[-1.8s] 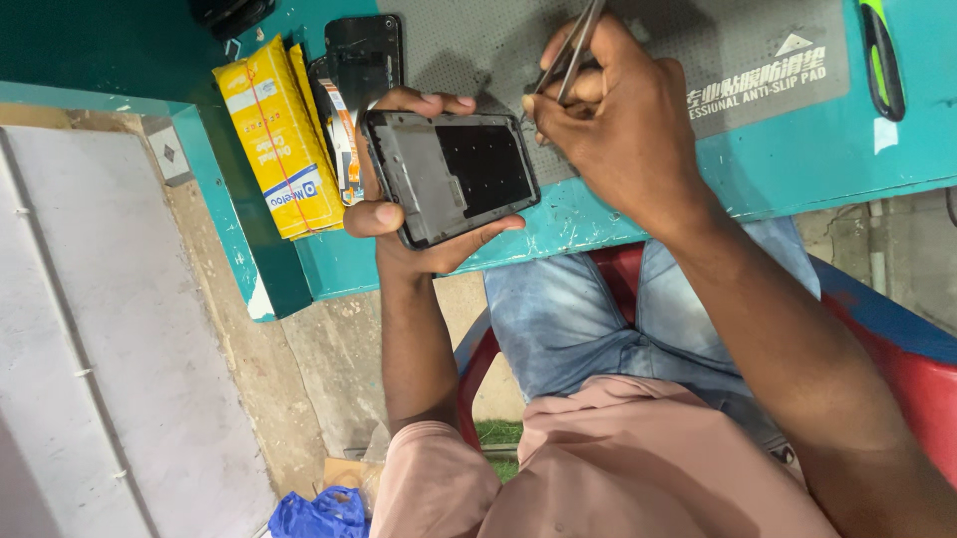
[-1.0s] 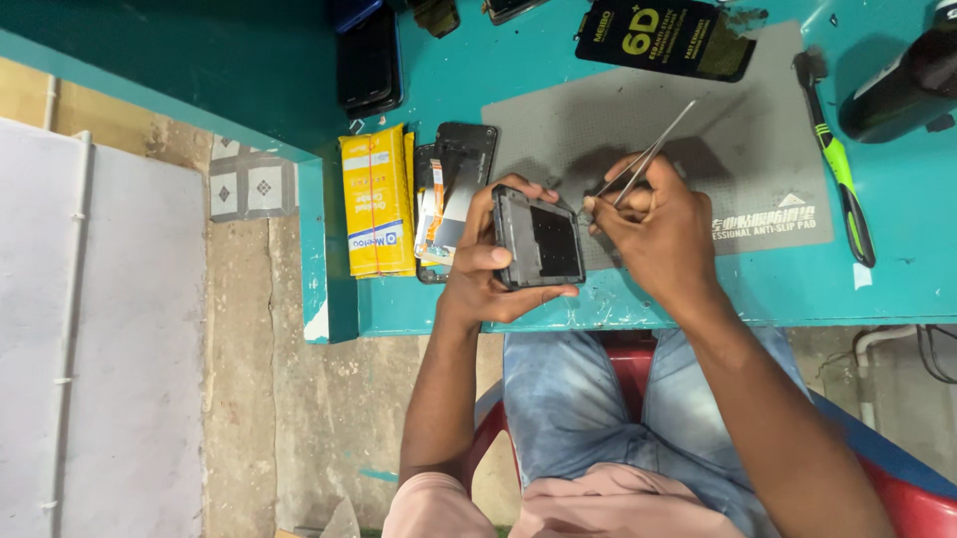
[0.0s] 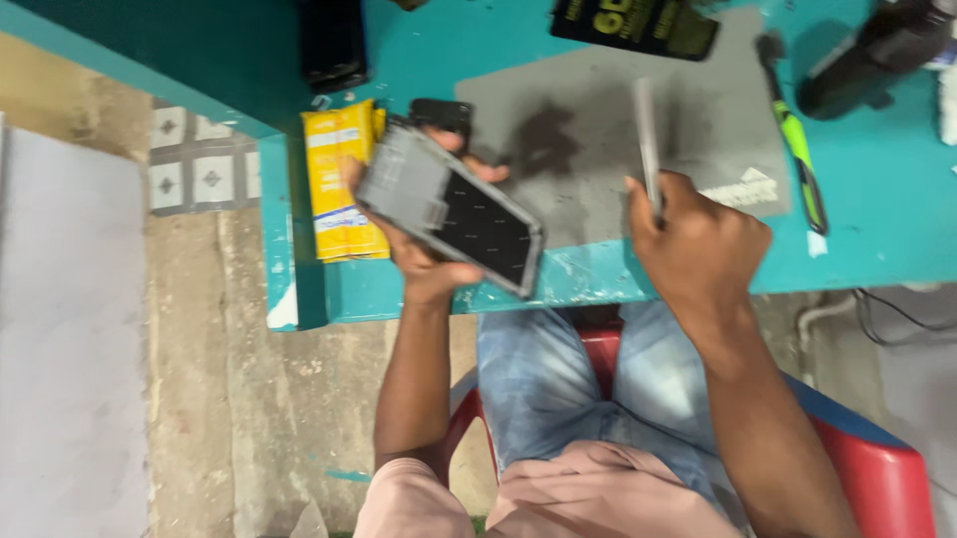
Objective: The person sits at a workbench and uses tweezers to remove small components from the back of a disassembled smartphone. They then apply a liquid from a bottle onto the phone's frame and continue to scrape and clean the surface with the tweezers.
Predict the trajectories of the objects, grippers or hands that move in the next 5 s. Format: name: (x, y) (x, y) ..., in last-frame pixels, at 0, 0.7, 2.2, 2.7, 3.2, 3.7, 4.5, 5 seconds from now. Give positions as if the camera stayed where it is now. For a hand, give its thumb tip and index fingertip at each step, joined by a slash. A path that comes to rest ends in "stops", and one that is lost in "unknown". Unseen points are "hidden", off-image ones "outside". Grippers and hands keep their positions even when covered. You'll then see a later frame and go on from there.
disassembled smartphone frame: (449, 208) (462, 193) (493, 206) (477, 219) (464, 225) (469, 218) (447, 224) (455, 231)
metal tweezers: (649, 149) (637, 188) stops
green and black toothbrush: (791, 134) (810, 112) (586, 319) (634, 308) (581, 355) (588, 351) (603, 329) (587, 328)
left hand: (487, 277)/(354, 162) (399, 207)/(477, 130) (442, 202)/(515, 152) (418, 219)/(496, 162) (408, 221)/(480, 182) (420, 210)/(489, 195) (396, 243)/(485, 171) (397, 247)/(491, 174)
right hand: (635, 184)/(658, 193) (828, 156)/(814, 105) (571, 294)/(535, 300) (603, 286)/(571, 291) (592, 326)/(558, 337) (606, 314)/(575, 320) (607, 284)/(581, 294) (613, 269)/(590, 282)

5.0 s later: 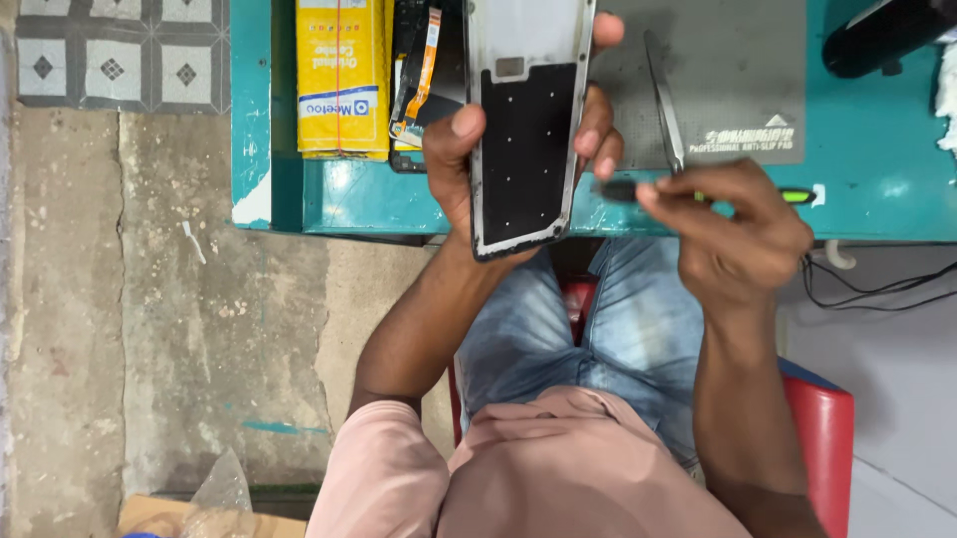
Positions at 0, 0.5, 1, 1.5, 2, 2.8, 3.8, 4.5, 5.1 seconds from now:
disassembled smartphone frame: (526, 105) (535, 107) (570, 106) (569, 106) (529, 102) (563, 135) (632, 154) (645, 152) (631, 144)
green and black toothbrush: (703, 194) (672, 219) (701, 170) (701, 190) (746, 151) (759, 122) stops
left hand: (461, 108)/(575, 48) (494, 111)/(594, 52) (529, 119)/(618, 51) (524, 127)/(628, 59) (473, 105)/(581, 44) (499, 162)/(644, 70) (572, 227)/(648, 86) (594, 224)/(655, 74) (589, 165)/(653, 57)
right hand: (656, 184)/(642, 189) (621, 215)/(613, 219) (642, 167)/(629, 169) (659, 193)/(641, 187) (732, 134)/(727, 96) (634, 214)/(641, 202) (658, 218)/(658, 209) (647, 209)/(649, 208) (650, 196)/(652, 187)

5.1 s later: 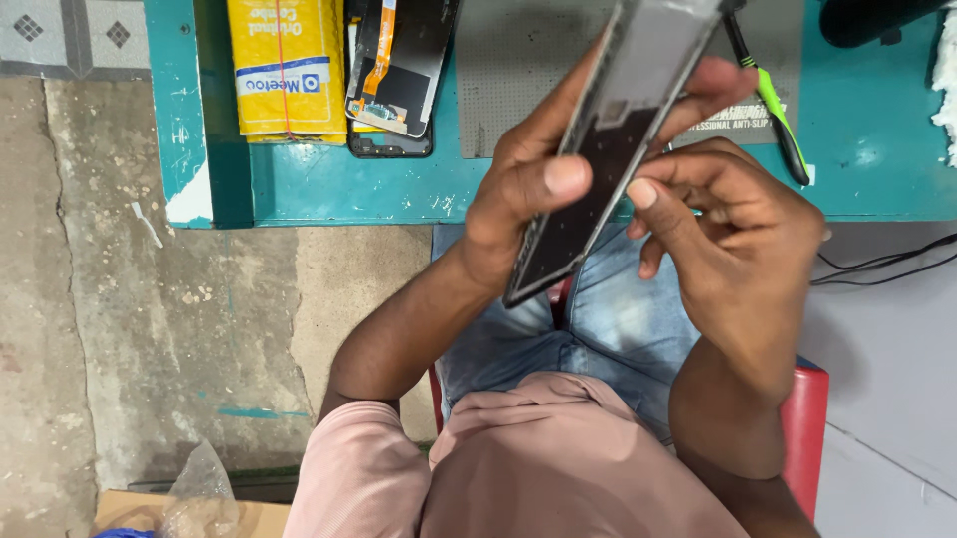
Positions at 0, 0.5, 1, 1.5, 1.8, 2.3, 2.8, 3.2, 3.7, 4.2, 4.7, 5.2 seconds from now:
disassembled smartphone frame: (616, 134) (565, 85) (567, 81) (564, 85) (572, 91) (576, 94) (578, 92) (574, 94) (580, 96) (587, 101) (593, 102) (584, 102)
left hand: (565, 167)/(643, 19) (516, 66)/(628, 38) (534, 74)/(586, 15) (527, 74)/(589, 18) (535, 81)/(600, 22) (537, 90)/(606, 25) (538, 89)/(601, 20) (537, 91)/(601, 21) (541, 101)/(608, 25) (552, 118)/(610, 17) (561, 126)/(615, 9) (554, 128)/(611, 15)
right hand: (637, 185)/(640, 173) (604, 138)/(604, 137) (607, 126)/(594, 141) (615, 129)/(592, 137) (617, 133)/(597, 147) (613, 141)/(596, 143) (622, 140)/(601, 140) (616, 146)/(600, 141) (611, 148)/(600, 142) (618, 147)/(605, 142) (611, 151)/(604, 143) (610, 152)/(604, 143)

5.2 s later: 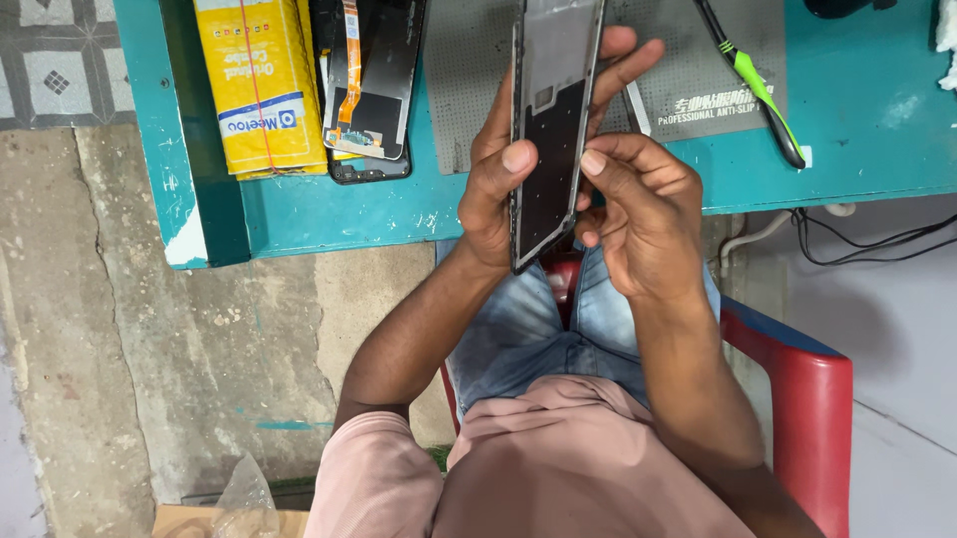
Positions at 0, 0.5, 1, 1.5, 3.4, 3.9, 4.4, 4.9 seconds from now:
disassembled smartphone frame: (555, 117) (565, 123) (559, 121) (560, 122) (493, 174) (477, 176) (463, 179) (497, 146)
left hand: (522, 148)/(576, 25) (542, 166)/(580, 24) (538, 162)/(568, 24) (535, 159)/(570, 26) (425, 110)/(481, 123) unknown
right hand: (595, 157)/(589, 148) (597, 157)/(590, 148) (594, 156)/(584, 148) (596, 155)/(592, 144) (638, 234)/(638, 222) (627, 278)/(616, 265) (617, 272)/(605, 262) (598, 276)/(592, 263)

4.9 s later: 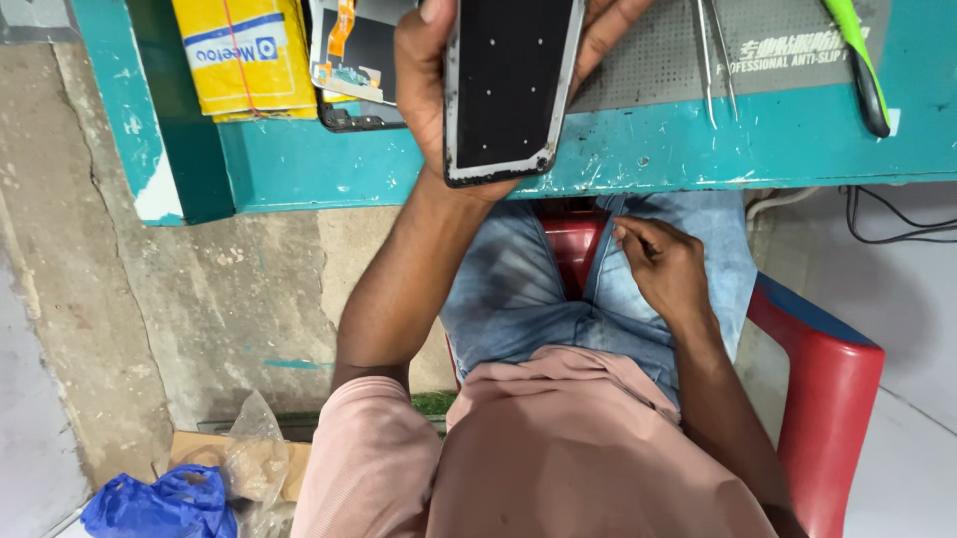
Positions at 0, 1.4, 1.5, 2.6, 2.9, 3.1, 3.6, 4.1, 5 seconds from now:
disassembled smartphone frame: (511, 82) (591, 89) (594, 89) (576, 98) (574, 96) (578, 92) (573, 87) (578, 84) (575, 69)
left hand: (423, 8)/(505, 7) (492, 166)/outside (496, 166)/outside (488, 199)/outside (482, 196)/outside (488, 192)/outside (484, 180)/outside (480, 157)/outside (429, 52)/outside
right hand: (624, 234)/(619, 218) (621, 183)/(659, 146) (622, 178)/(657, 148) (618, 184)/(650, 163) (616, 184)/(644, 159) (618, 178)/(648, 157) (613, 175)/(647, 140) (615, 170)/(659, 123) (778, 44)/(803, 9)

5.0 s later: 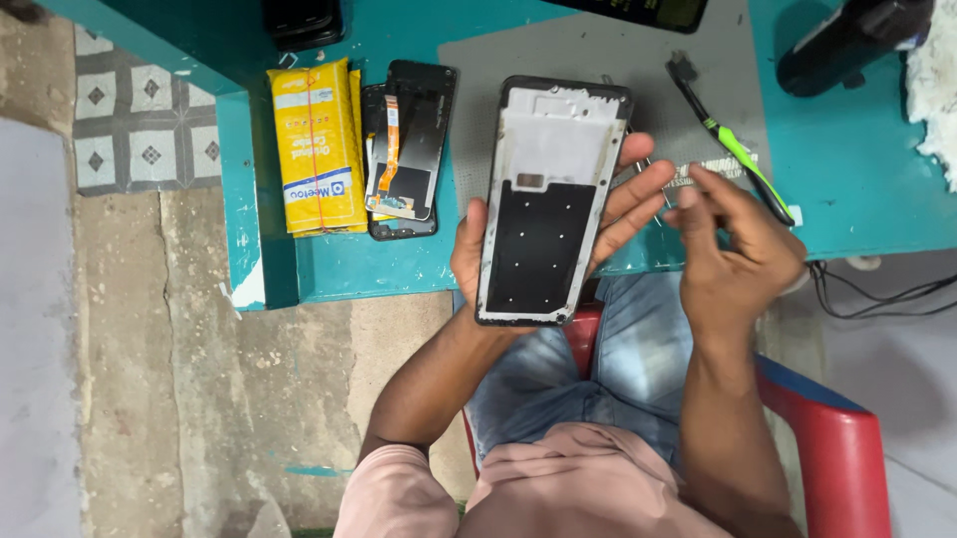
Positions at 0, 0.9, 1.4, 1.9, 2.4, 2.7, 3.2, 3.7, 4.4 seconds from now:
disassembled smartphone frame: (550, 202) (550, 203) (547, 205) (546, 208) (548, 205) (549, 202) (550, 207) (562, 227) (578, 241)
metal tweezers: (652, 182) (661, 177) (666, 174) (679, 143) (675, 138) (675, 147) stops
green and black toothbrush: (728, 139) (728, 139) (728, 139) (728, 139) (728, 139) (728, 139) (811, 146) (657, 314) (630, 302)
left hand: (467, 194)/(607, 118) (446, 188)/(624, 122) (447, 198)/(612, 128) (453, 204)/(604, 122) (459, 206)/(601, 119) (468, 207)/(597, 129) (484, 224)/(585, 126) (505, 258)/(589, 136) (537, 297)/(592, 151)
right hand: (687, 186)/(697, 166) (653, 216)/(656, 218) (682, 209)/(682, 192) (708, 206)/(696, 183) (698, 205)/(691, 184) (712, 186)/(719, 161) (815, 174)/(813, 132) (645, 315)/(660, 278) (618, 315)/(632, 269)

